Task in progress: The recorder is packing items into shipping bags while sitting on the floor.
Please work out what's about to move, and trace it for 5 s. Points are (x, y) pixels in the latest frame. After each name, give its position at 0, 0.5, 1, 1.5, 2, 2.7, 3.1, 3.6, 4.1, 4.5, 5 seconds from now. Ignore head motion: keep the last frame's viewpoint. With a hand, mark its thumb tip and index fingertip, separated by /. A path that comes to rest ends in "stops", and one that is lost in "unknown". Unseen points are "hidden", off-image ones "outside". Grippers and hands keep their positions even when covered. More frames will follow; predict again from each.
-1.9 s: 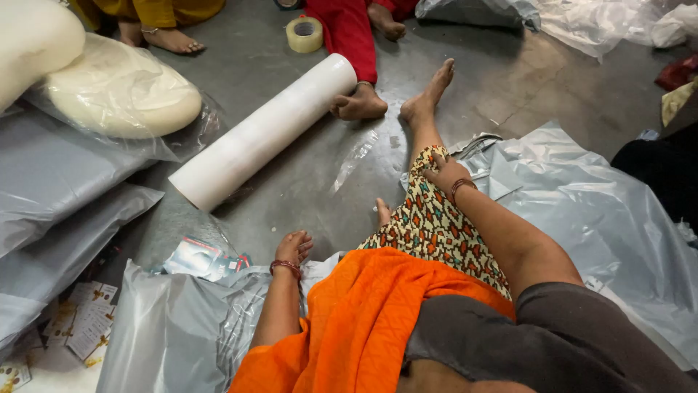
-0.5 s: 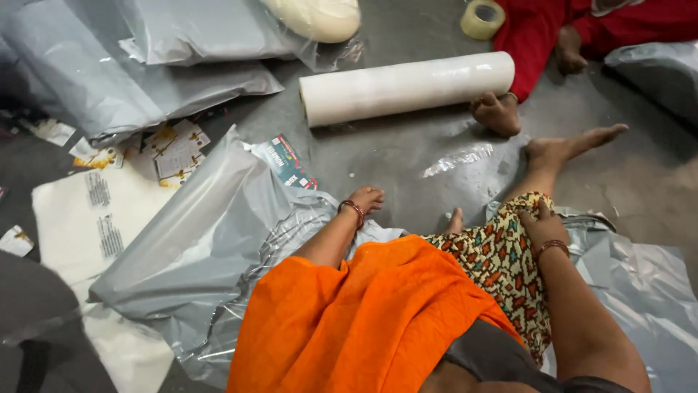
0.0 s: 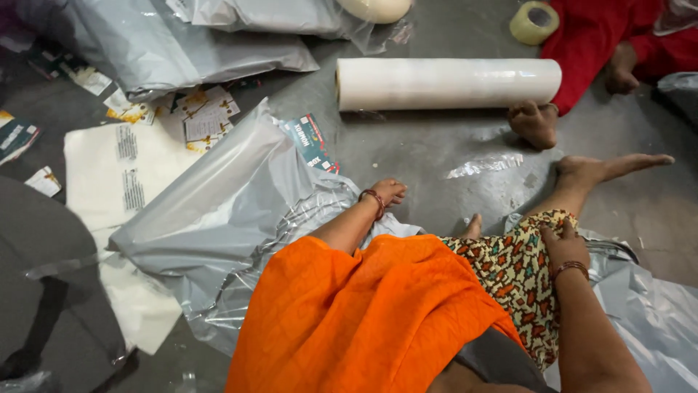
left hand: (406, 186)/(405, 189) (408, 186)/(407, 189) (408, 186)/(406, 189) (408, 185)/(406, 188) (408, 185)/(407, 188) (400, 189)/(399, 191) (394, 189)/(393, 189) (390, 184)/(387, 182) (400, 188)/(401, 184) (378, 162)/(378, 164) (394, 169)/(376, 147)
right hand: (542, 226)/(567, 218) (544, 227)/(569, 218) (544, 226)/(568, 218) (544, 226)/(569, 218) (548, 226)/(571, 217) (558, 227)/(585, 218) (554, 228)/(584, 218) (556, 229)/(585, 218) (618, 257)/(605, 253) outside (652, 273)/outside

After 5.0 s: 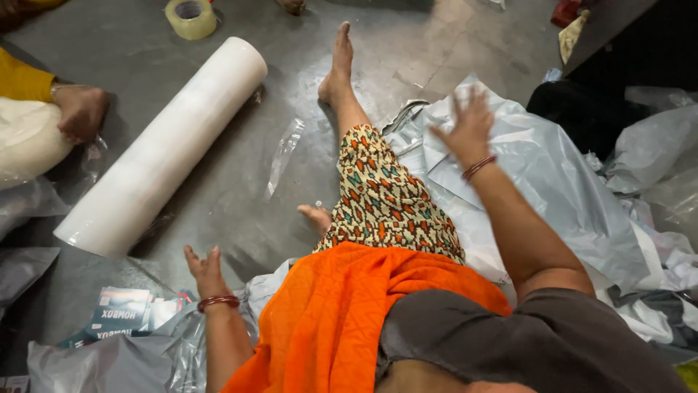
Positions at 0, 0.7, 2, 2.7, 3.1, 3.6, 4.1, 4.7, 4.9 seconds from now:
left hand: (216, 249)/(184, 248) (220, 251)/(210, 246) (227, 250)/(225, 244) (224, 224)/(225, 218) (223, 223)/(226, 219) (223, 225)/(226, 221) (224, 225)/(227, 221) (220, 230)/(224, 228) (222, 228)/(225, 227)
right hand: (428, 129)/(455, 90) (352, 166)/(360, 133) (350, 136)/(358, 98) (348, 160)/(359, 123) (344, 155)/(361, 117) stops

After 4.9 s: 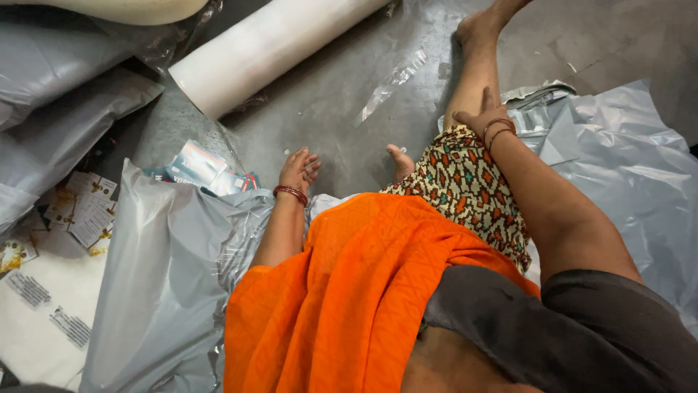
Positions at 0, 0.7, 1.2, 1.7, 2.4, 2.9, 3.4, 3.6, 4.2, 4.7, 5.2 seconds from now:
strip of clear plastic tape: (392, 84) (392, 84) (392, 84) (386, 76) (349, 166) (339, 140) (325, 174) (319, 180) (325, 176) (334, 162) (334, 163)
left hand: (304, 149)/(305, 148) (304, 146)/(305, 145) (305, 151)/(307, 149) (306, 152)/(311, 149) (368, 180)/(354, 132) (332, 136)/(339, 140) (300, 128)/(319, 139) (293, 131)/(318, 143) (316, 134)/(324, 142) (348, 141)/(354, 143) (342, 138)/(358, 150)
right hand: (454, 119)/(490, 87) (453, 114)/(485, 81) (416, 69)/(440, 38) (424, 45)/(424, 41) (359, 158)/(356, 153) (374, 127)/(377, 126) (352, 178)/(345, 175) (346, 183)/(342, 167) (342, 179)/(341, 182) (346, 175)/(348, 169) (347, 165)/(347, 153)

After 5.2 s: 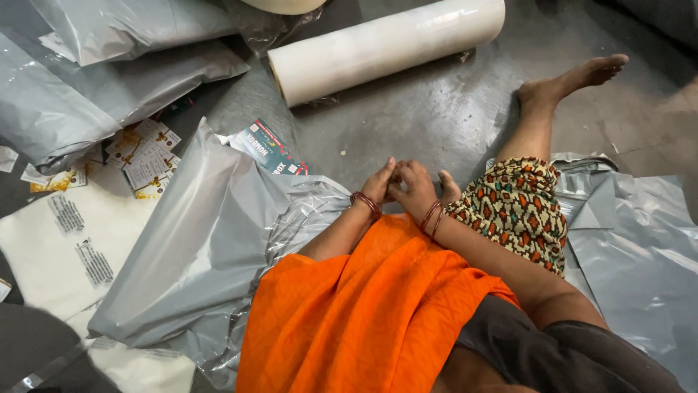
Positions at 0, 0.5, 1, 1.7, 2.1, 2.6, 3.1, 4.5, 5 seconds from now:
strip of clear plastic tape: (393, 178) (376, 194) (388, 179) (390, 174) (393, 173) (387, 172) hidden hidden hidden
left hand: (390, 159)/(400, 175) (369, 152)/(371, 160) (391, 163)/(389, 174) (403, 173)/(408, 162) (399, 171)/(407, 162) (380, 160)/(387, 163) (359, 149)/(364, 166) stops
right hand: (391, 185)/(393, 174) (378, 200)/(374, 204) (387, 192)/(387, 186) (401, 174)/(395, 174) (402, 173)/(398, 172) (397, 175)/(401, 164) (372, 208)/(366, 191) (508, 164)/(543, 152) (506, 164)/(542, 154)

